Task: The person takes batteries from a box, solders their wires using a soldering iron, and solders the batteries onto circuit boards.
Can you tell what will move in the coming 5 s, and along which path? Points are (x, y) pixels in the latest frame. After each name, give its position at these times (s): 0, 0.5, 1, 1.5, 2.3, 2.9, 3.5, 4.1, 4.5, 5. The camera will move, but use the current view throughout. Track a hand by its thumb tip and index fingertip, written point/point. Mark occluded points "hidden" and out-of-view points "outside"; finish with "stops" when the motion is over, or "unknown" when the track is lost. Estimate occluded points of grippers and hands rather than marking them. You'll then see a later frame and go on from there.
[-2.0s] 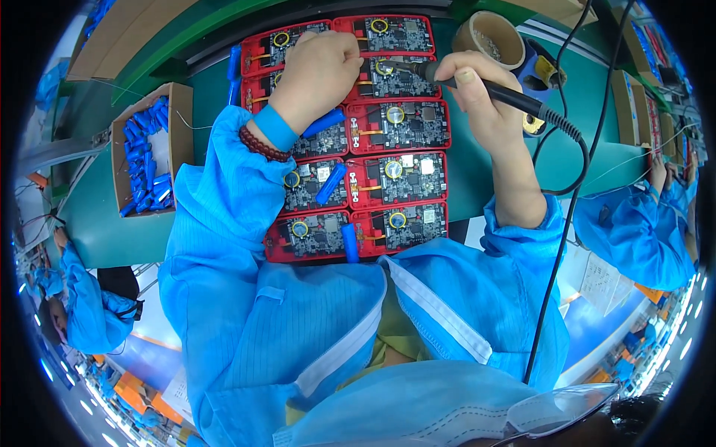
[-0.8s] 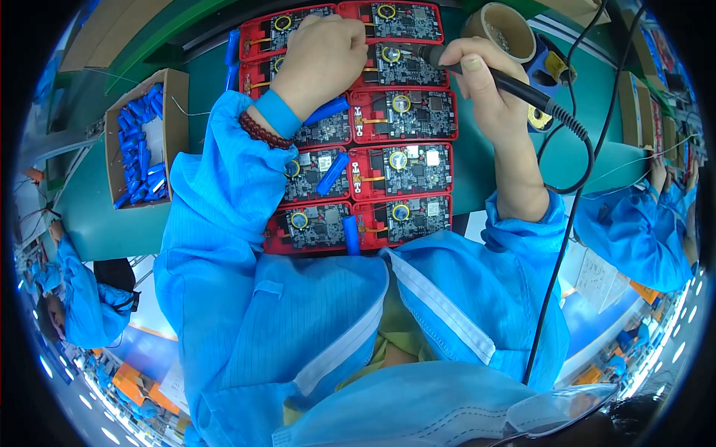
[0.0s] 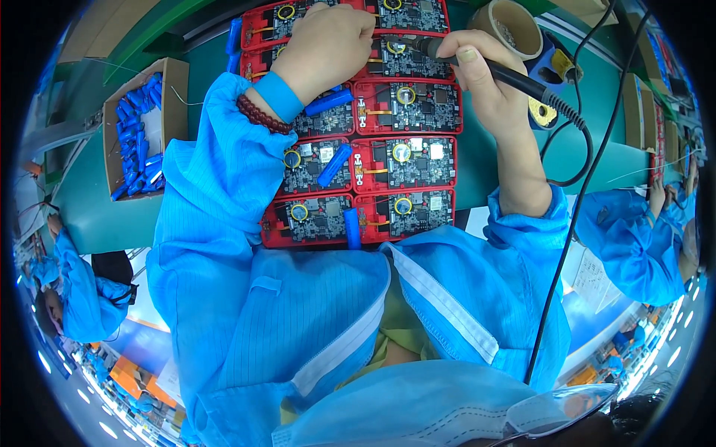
black soldering iron: (498, 70) (505, 74) (572, 123) (556, 121) (457, 154) (491, 151) (492, 151) (467, 157) (606, 109) hidden
blue cylindrical battery with wires: hidden hidden hidden hidden (359, 166) (369, 177) (381, 190) hidden hidden hidden
left hand: (367, 34)/(360, 36) (366, 33)/(360, 34) (205, 69)/(206, 62) (165, 145)/(167, 134) (358, 134)/(359, 131) (414, 129)/(416, 132) (414, 131)/(419, 130) (415, 139)/(423, 133) (306, 53)/(308, 53) (324, 29)/(324, 33)
right hand: (455, 51)/(443, 51) (474, 53)/(455, 51) (615, 157)/(581, 120) (610, 161)/(569, 122) (409, 170)/(426, 135) (437, 133)/(453, 102) (436, 132)/(458, 103) (439, 148)/(448, 137) (585, 73)/(601, 64) unknown

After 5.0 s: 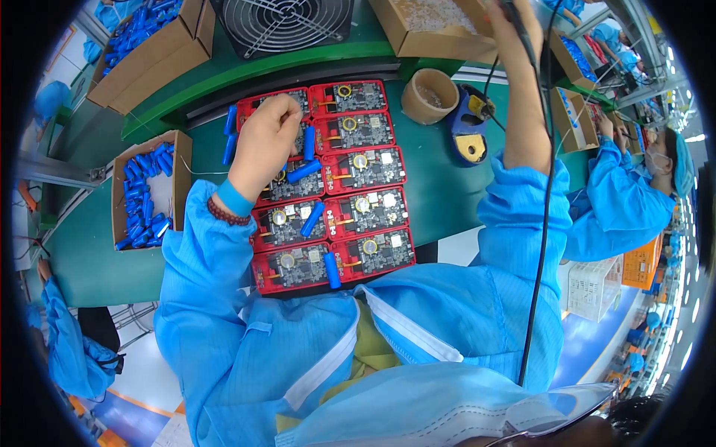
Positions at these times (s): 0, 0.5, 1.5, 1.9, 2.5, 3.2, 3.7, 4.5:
black soldering iron: (517, 22) (427, 107) (408, 93) (412, 91) (411, 94) (406, 92) (407, 92) (421, 97)
left hand: (298, 115)/(298, 118) (324, 88)/(322, 87) stops
right hand: (494, 2)/outside (395, 95)/(388, 99) (374, 84)/(369, 90) (380, 82)/(374, 85) (377, 85)/(370, 89) (375, 85)/(368, 88) (375, 86)/(368, 87) (387, 87)/(381, 88)

